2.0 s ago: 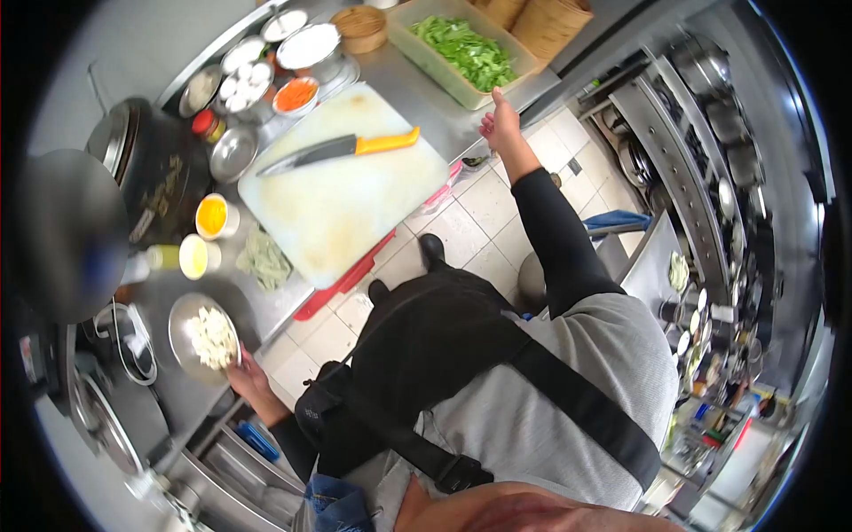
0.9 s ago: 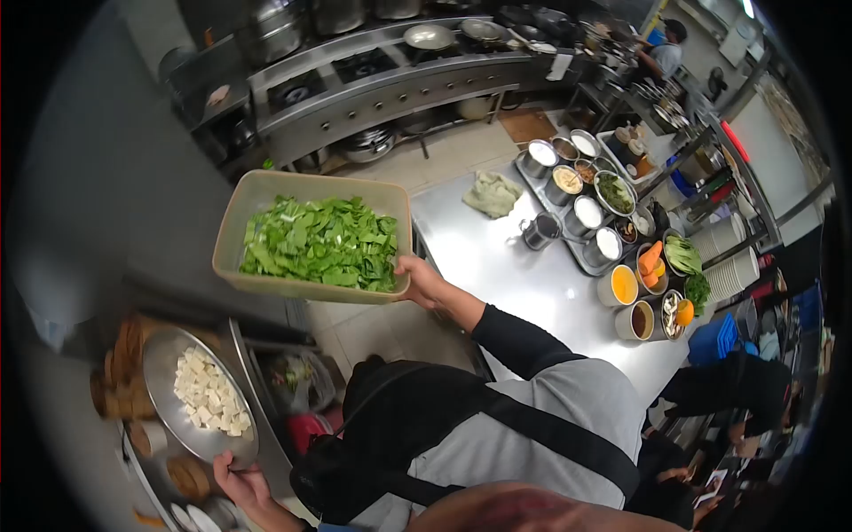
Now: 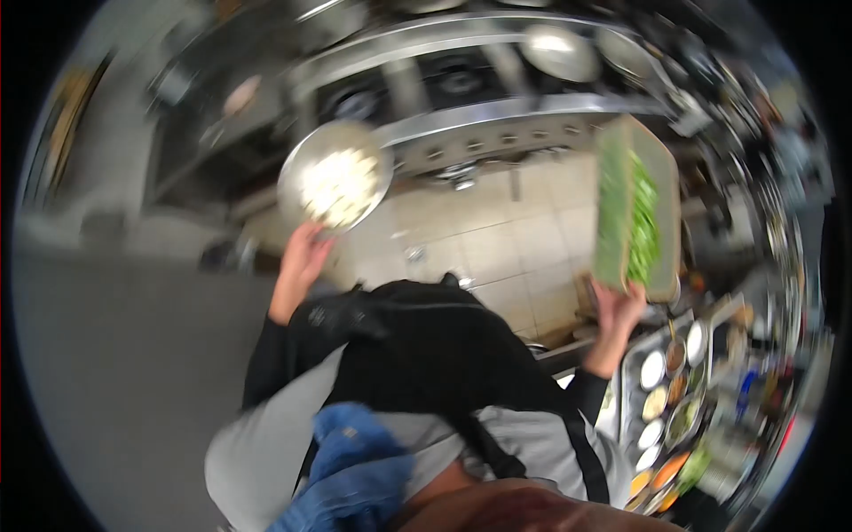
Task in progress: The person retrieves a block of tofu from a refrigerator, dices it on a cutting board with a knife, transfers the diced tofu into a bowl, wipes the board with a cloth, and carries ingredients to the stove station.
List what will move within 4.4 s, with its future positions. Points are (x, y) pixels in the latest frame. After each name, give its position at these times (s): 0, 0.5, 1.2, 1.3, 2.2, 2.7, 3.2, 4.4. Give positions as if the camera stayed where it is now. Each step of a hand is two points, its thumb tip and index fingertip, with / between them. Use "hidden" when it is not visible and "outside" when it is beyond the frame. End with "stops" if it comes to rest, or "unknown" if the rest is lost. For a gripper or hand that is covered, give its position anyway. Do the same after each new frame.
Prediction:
steel bowl of diced tofu: (334, 177) (396, 83) (358, 110) (343, 123) (268, 101) (280, 84) (248, 102) (251, 101)
plastic tub of chopped greens: (636, 209) (656, 75) (641, 68) stops
left hand: (317, 229)/(319, 225) (388, 99)/(386, 100) (380, 118)/(378, 119) (368, 130)/(369, 130) (241, 118)/(246, 118) (177, 94)/(185, 94) (194, 82)/(199, 83) (183, 106)/(183, 111)
right hand: (632, 285)/(626, 266) (659, 94)/(655, 98) (657, 72)/(661, 84) (656, 66)/(662, 75) (288, 82)/(293, 86) (287, 78)/(290, 75) (251, 80)/(262, 69) (190, 102)/(202, 95)

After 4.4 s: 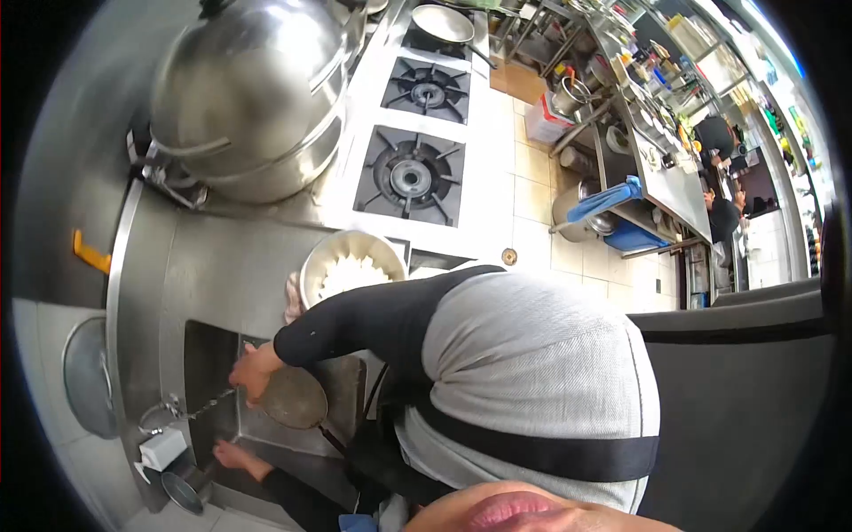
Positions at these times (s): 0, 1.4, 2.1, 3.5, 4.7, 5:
blue cloth: (603, 201) (621, 188) hidden hidden hidden hidden
left hand: (215, 436)/(221, 439) (548, 108)/(542, 105) (561, 8)/(562, 6) outside outside outside
right hand: (250, 403)/(239, 381) (606, 196)/(605, 199) (600, 128)/(601, 130) (487, 1)/outside outside outside

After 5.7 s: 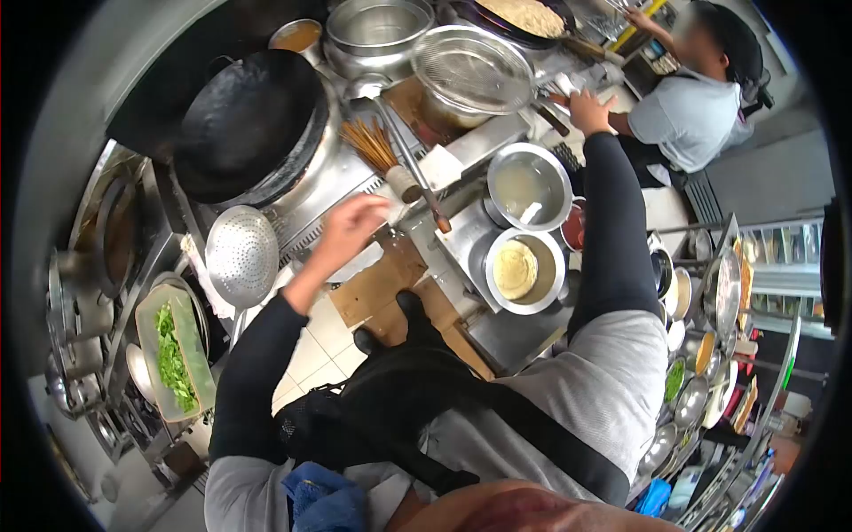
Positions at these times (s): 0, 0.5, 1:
wire mesh strainer with wooden handle: (474, 70) (259, 100) (124, 284)
left hand: (381, 210)/(385, 204) (344, 176)/(351, 176) (181, 379)/(183, 367)
right hand: (574, 110)/(570, 95) (414, 218)/(419, 169) (415, 213)/(424, 191)

